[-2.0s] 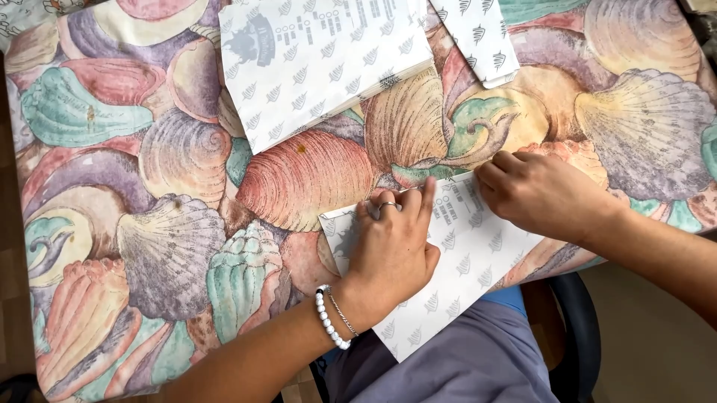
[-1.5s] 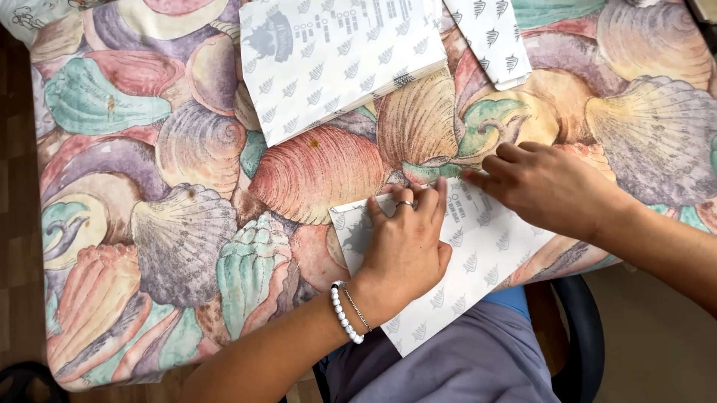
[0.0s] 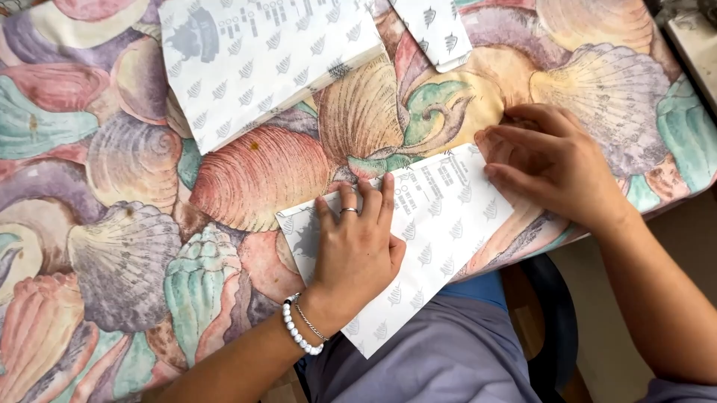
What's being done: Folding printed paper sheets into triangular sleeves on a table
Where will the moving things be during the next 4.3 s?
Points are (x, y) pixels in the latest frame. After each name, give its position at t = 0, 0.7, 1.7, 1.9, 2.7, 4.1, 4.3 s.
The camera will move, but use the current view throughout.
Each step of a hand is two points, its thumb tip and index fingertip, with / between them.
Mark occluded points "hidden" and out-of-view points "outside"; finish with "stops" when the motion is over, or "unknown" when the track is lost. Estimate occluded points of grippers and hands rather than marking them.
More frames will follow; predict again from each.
white leaf-printed paper sheets: (403, 241) (405, 236) (394, 282) (386, 286) (372, 244) (398, 162) (396, 154)
left hand: (388, 233)/(386, 176) (400, 216)/(379, 169) (363, 280)/(358, 257) (355, 278)/(355, 257) (305, 261)/(319, 255) (291, 195)/(292, 179) (289, 195)/(288, 180)
right hand: (492, 173)/(491, 133) (463, 171)/(475, 143) (404, 248)/(383, 179) (393, 249)/(371, 179) (469, 270)/(455, 91) (358, 255)/(347, 216) (405, 232)/(400, 184)

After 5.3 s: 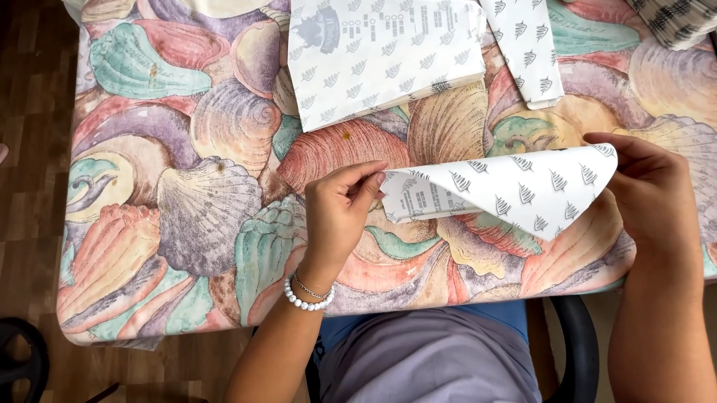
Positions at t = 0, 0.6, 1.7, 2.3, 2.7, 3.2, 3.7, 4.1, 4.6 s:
white leaf-printed paper sheets: (510, 188) (496, 184) (507, 181) (507, 183) (500, 178) stops
left hand: (380, 175)/(386, 165) (374, 173)/(382, 163) (399, 232)/(409, 221) (400, 231)/(405, 225) (403, 230)/(406, 224) (403, 230)/(410, 228) (399, 234)/(410, 222) (393, 231)/(407, 229) (381, 240)/(408, 230)
right hand: (586, 168)/(589, 138) (585, 169)/(586, 136) (416, 284)/(418, 239) (463, 227)/(452, 217) (460, 224)/(449, 216) (458, 224)/(452, 220) (484, 221)/(473, 209) (498, 216)/(483, 206) (477, 218)/(462, 194)

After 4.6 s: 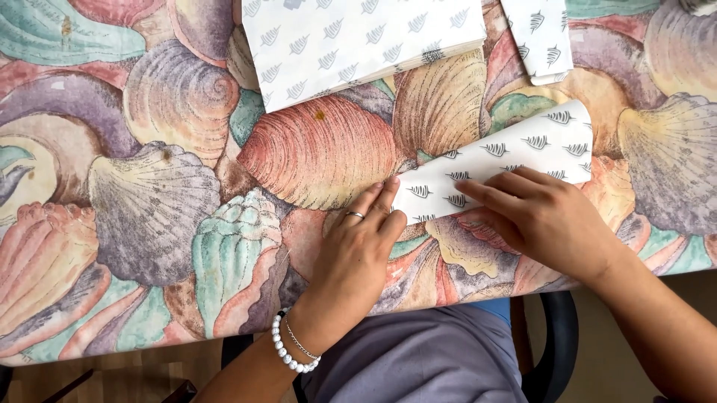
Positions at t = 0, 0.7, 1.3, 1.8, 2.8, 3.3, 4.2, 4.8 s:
white leaf-printed paper sheets: (502, 163) (491, 159) (477, 163) (475, 158) (490, 151) (490, 154) (532, 3) outside
left hand: (365, 238)/(397, 228) (379, 233)/(396, 228) (416, 235)/(415, 228) (404, 234)/(413, 225) (397, 235)/(407, 218) (417, 242)/(406, 211) (535, 47)/(516, 56) outside/(516, 16)
right hand: (475, 213)/(458, 186) (552, 128)/(567, 73) (525, 191)/(496, 188) (524, 188)/(513, 183) (445, 177)/(445, 149) (559, 116)/(555, 86) (569, 8)/outside outside

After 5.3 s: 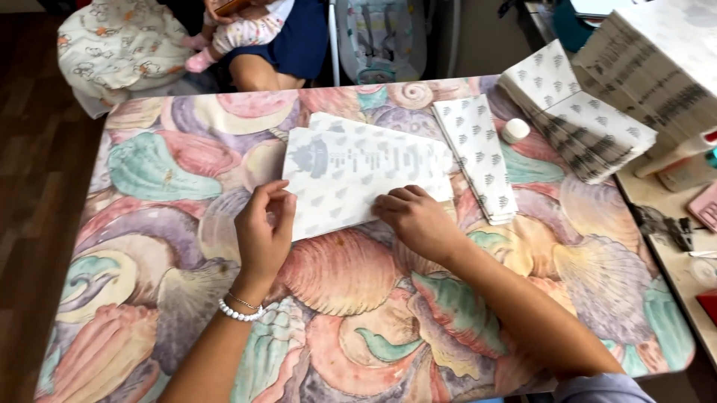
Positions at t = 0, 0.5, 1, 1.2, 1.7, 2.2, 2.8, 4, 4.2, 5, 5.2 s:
white leaf-printed paper sheets: (364, 174) (363, 169) (362, 169) (362, 163) (358, 180) (375, 307) (393, 313) (423, 303) (425, 300) stops
left hand: (288, 195)/(286, 183) (344, 233)/(344, 208) (334, 208)/(336, 209) (336, 203)/(336, 201) (309, 192)/(278, 192) (330, 300)/(328, 284) (338, 335)/(334, 299) (341, 368)/(338, 351) (341, 372)/(346, 354) (334, 360)/(341, 350) (336, 357)/(340, 345)
right hand: (379, 218)/(380, 217) (393, 190)/(401, 182) (400, 194)/(422, 193) (390, 193)/(397, 183) (397, 201)/(416, 213) (405, 381)/(388, 341) (459, 315)/(476, 266) (489, 335)/(517, 288) stops

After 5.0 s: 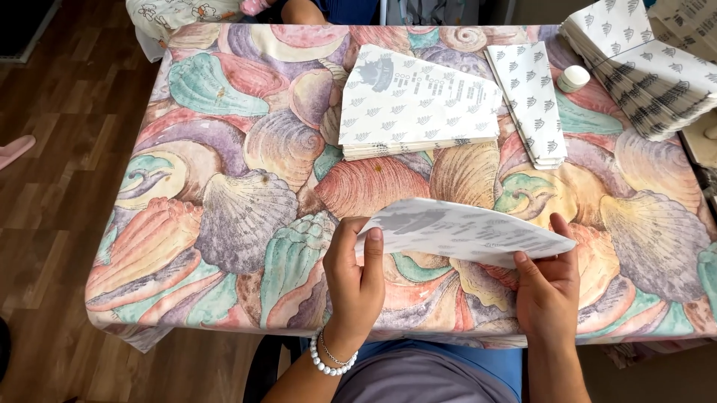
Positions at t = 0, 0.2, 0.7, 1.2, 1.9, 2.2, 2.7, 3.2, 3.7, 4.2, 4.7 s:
white leaf-printed paper sheets: (459, 232) (460, 228) (463, 226) (463, 223) (445, 221) (444, 220) (455, 245) (453, 258) stops
left hand: (372, 232)/(378, 231) (375, 230)/(377, 227) (373, 228)/(378, 232) (375, 226)/(381, 232) (373, 228)/(381, 229) (374, 229)/(379, 226) (387, 255)/(392, 265) (392, 203)/(394, 202) (387, 200)/(386, 206) (381, 201)/(385, 208) (391, 205)/(394, 208)
right hand: (522, 255)/(554, 217) (524, 256)/(555, 218) (523, 257)/(557, 220) (525, 254)/(557, 217) (483, 190)/(480, 190) (486, 191)/(483, 193) (499, 203)/(495, 210) (433, 198)/(432, 199) (432, 202)/(433, 200) (452, 206)/(450, 204) (455, 219)/(459, 223)

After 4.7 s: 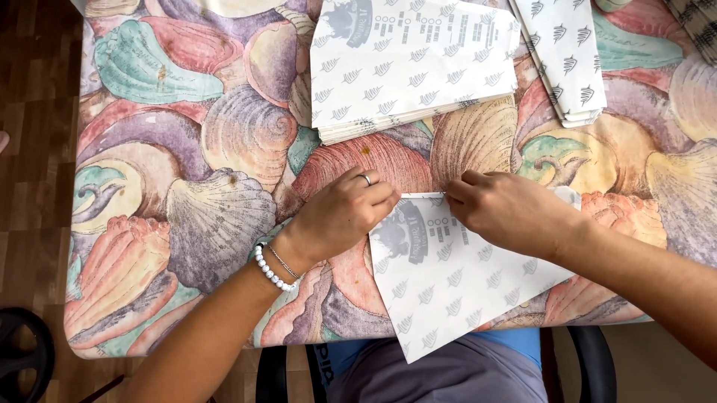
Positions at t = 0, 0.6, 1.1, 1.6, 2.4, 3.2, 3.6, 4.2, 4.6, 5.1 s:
white leaf-printed paper sheets: (459, 257) (454, 257) (462, 259) (466, 261) (464, 262) (467, 259) (468, 259) (470, 261) stops
left hand: (386, 201)/(391, 204) (383, 197)/(383, 208) (351, 206)/(376, 195) (413, 229)/(425, 189) (415, 231)/(438, 189) (444, 225)/(448, 196) (444, 234)/(460, 191) (450, 228)/(471, 189) (453, 227)/(478, 191) (452, 222)/(482, 193)
right hand: (465, 205)/(471, 210) (453, 206)/(437, 200) (456, 201)/(437, 201) (550, 199)/(499, 191) (547, 202)/(545, 211) (557, 202)/(536, 195) (565, 203)/(546, 193) (554, 202)/(482, 187) (567, 200)/(540, 187) (573, 193)/(535, 169)

